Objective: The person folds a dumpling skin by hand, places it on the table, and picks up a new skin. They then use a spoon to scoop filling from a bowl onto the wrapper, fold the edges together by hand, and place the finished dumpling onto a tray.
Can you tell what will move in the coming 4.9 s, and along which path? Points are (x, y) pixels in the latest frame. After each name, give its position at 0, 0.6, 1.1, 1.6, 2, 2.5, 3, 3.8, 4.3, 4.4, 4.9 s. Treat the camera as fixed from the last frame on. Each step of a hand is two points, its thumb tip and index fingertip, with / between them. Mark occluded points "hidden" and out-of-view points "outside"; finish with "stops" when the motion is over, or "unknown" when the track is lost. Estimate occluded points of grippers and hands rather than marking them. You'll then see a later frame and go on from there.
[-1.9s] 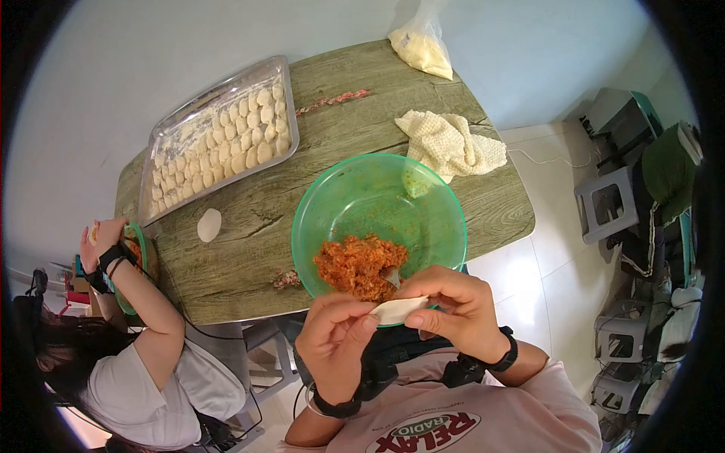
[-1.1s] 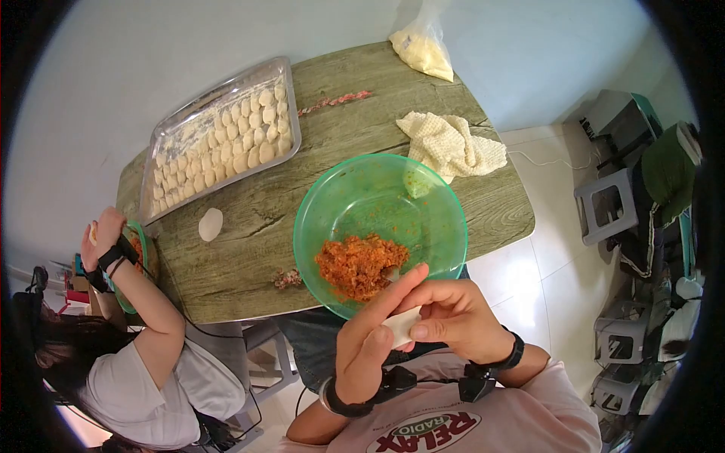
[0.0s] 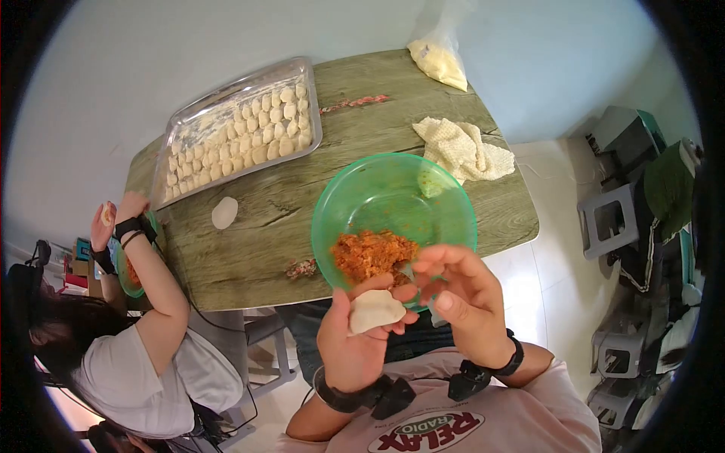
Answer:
folded white dumpling: (375, 310) (390, 322) (400, 332) (403, 345) (402, 349) (388, 339) (402, 337) (419, 307) (418, 310) (420, 308) (384, 326)
left hand: (337, 294)/(385, 276) (359, 306)/(405, 291) (360, 311)/(406, 292) (376, 316)/(425, 305) (397, 323)/(421, 318) (358, 311)/(409, 314) (432, 335)/(417, 304) (399, 312)/(390, 301) (394, 313)/(388, 303) (405, 319)/(389, 285) (347, 329)/(387, 272)
right hand: (434, 300)/(425, 252) (416, 302)/(374, 283) (405, 304)/(372, 310) (397, 317)/(377, 320) (396, 321)/(378, 320) (387, 319)/(368, 309) (438, 304)/(385, 294) (421, 331)/(416, 282) (414, 335)/(413, 287) (417, 333)/(418, 286) (391, 358)/(390, 300)

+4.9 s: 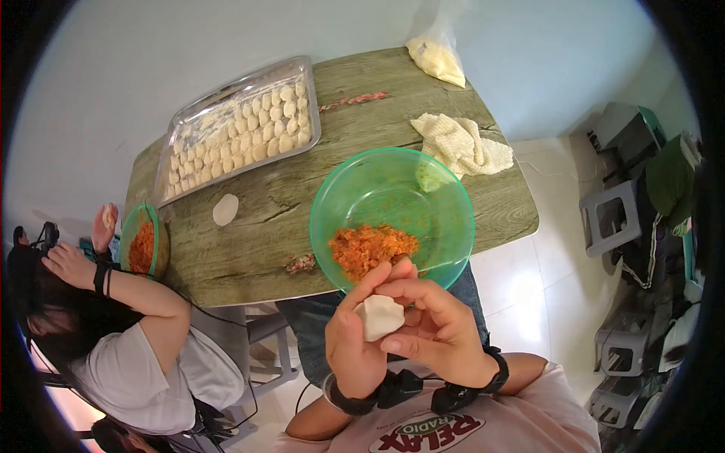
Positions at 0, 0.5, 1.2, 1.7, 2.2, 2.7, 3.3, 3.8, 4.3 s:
folded white dumpling: (379, 316) (340, 311) (382, 325) (388, 332) (388, 339) (386, 347) (397, 325) (409, 296) (381, 271)
left hand: (342, 318)/(383, 263) (308, 291)/(357, 279) (348, 297)/(401, 287) (354, 305)/(408, 297) (363, 309)/(410, 301) (377, 317)/(413, 317) (430, 347)/(406, 283) (427, 329)/(398, 268) (388, 295)/(382, 260)
right hand: (386, 349)/(385, 290) (382, 341)/(387, 289) (390, 308)/(361, 288) (384, 301)/(357, 314) (380, 309)/(358, 317) (377, 320)/(361, 320) (440, 256)/(367, 265) (465, 248)/(387, 250) (481, 243)/(402, 229)

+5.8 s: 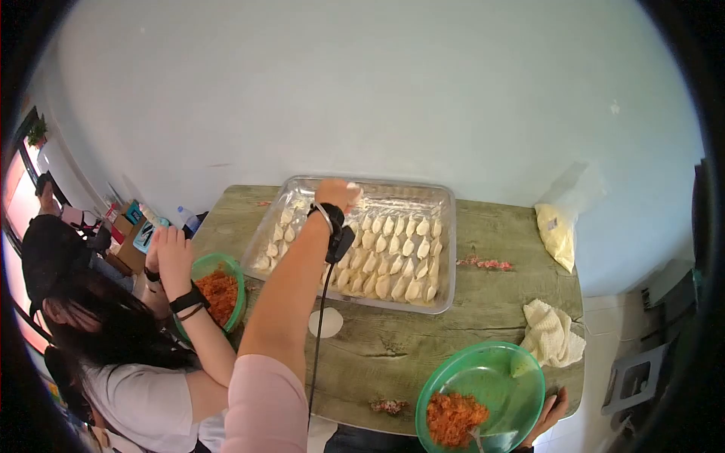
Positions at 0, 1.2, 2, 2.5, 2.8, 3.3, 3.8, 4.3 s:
left hand: (360, 186)/(354, 188) (352, 202)/(349, 197) (416, 417)/(427, 411) (397, 433)/(405, 427) (404, 434)/(412, 427) (406, 431)/(412, 424) (388, 430)/(398, 421) (389, 434)/(395, 426)
right hand: (556, 398)/(564, 389) (554, 398)/(557, 391) (565, 382)/(568, 375) (556, 367)/(557, 347) (555, 366)/(550, 351) (571, 363)/(572, 350) (559, 354)/(563, 342) (549, 358)/(561, 341)

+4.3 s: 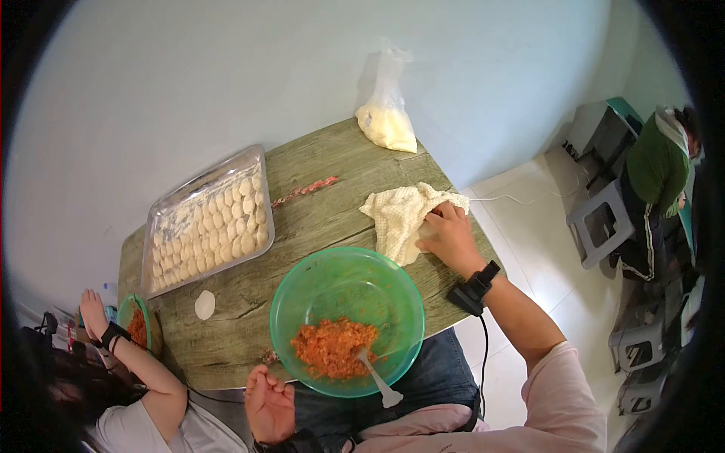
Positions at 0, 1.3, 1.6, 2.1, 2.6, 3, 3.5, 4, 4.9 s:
round dumpling wrapper: hidden (436, 246) (337, 344) (310, 380) (289, 378) (288, 381) (285, 370) stops
metal spoon: (376, 376) (376, 376) (376, 376) (376, 376) (376, 376) (374, 366) (385, 328) (387, 342) (386, 355)
cream knitted cloth: (406, 215) (395, 222) (395, 222) (399, 218) (393, 230) stops
left hand: (255, 377)/(259, 369) (265, 382)/(273, 371) (324, 367)/(345, 341) (311, 385)/(312, 354) (296, 385)/(298, 364) (293, 388)/(295, 365) (290, 379)/(288, 354) (294, 380)/(292, 355) (277, 376)/(289, 355)
right hand: (422, 246)/(426, 223) (444, 234)/(439, 227) (370, 349)/(352, 339) (427, 244)/(420, 234) (433, 309)/(411, 289) (386, 401)/(365, 389) (378, 338)/(378, 331) (387, 349)/(386, 344) (377, 358)/(378, 360)

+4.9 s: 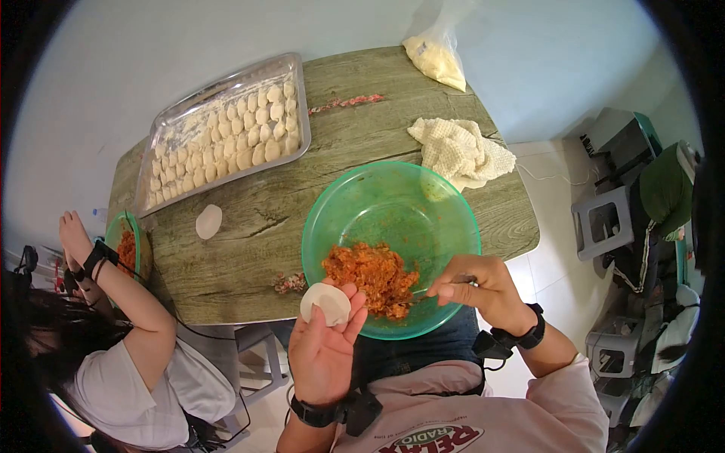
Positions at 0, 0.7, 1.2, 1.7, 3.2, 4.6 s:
round dumpling wrapper: (325, 305) (361, 294) (385, 295) (375, 293) (379, 300) (371, 300)
metal spoon: (436, 290) (461, 268) (421, 307) (428, 307) (441, 309) (431, 314)
left hand: (312, 309)/(326, 282) (340, 303)/(366, 273) (346, 302)/(387, 272) (322, 296)/(381, 271) (347, 307)/(377, 277) (328, 307)/(361, 278)
right hand: (443, 289)/(437, 292) (506, 249)/(488, 251) (442, 345)/(442, 327) (456, 346)/(451, 332) (477, 347)/(476, 328) (458, 351)/(465, 334)

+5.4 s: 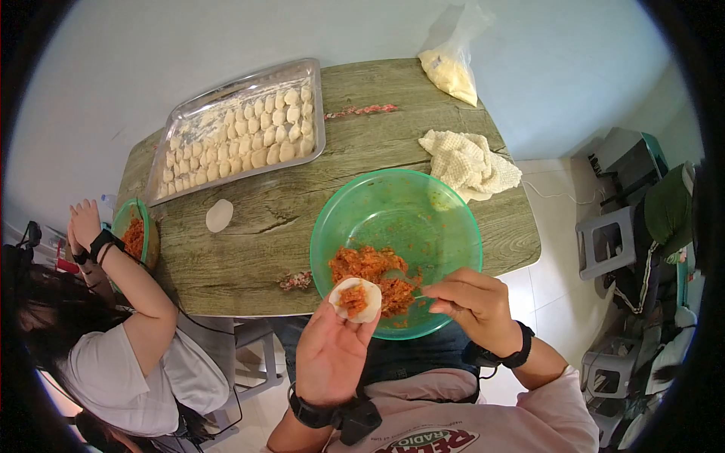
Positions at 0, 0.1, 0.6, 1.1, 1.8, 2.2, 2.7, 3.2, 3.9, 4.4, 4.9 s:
round dumpling wrapper: (356, 300) (355, 300) (365, 303) (375, 306) (377, 311) (379, 310) (379, 307) (378, 304) (375, 309) stops
metal spoon: (421, 294) (427, 294) (426, 315) (427, 316) (423, 322) (428, 317) (446, 298) (446, 294) (438, 301) (437, 306) (444, 319)
right hand: (431, 309)/(429, 291) (439, 302)/(437, 285) (459, 356)/(459, 329) (456, 358)/(456, 329) (447, 362)/(448, 336) (449, 359)/(452, 334) (462, 336)/(467, 310) (468, 326)/(470, 303) (473, 337)/(471, 311) (470, 344)/(469, 318) (477, 353)/(473, 328)

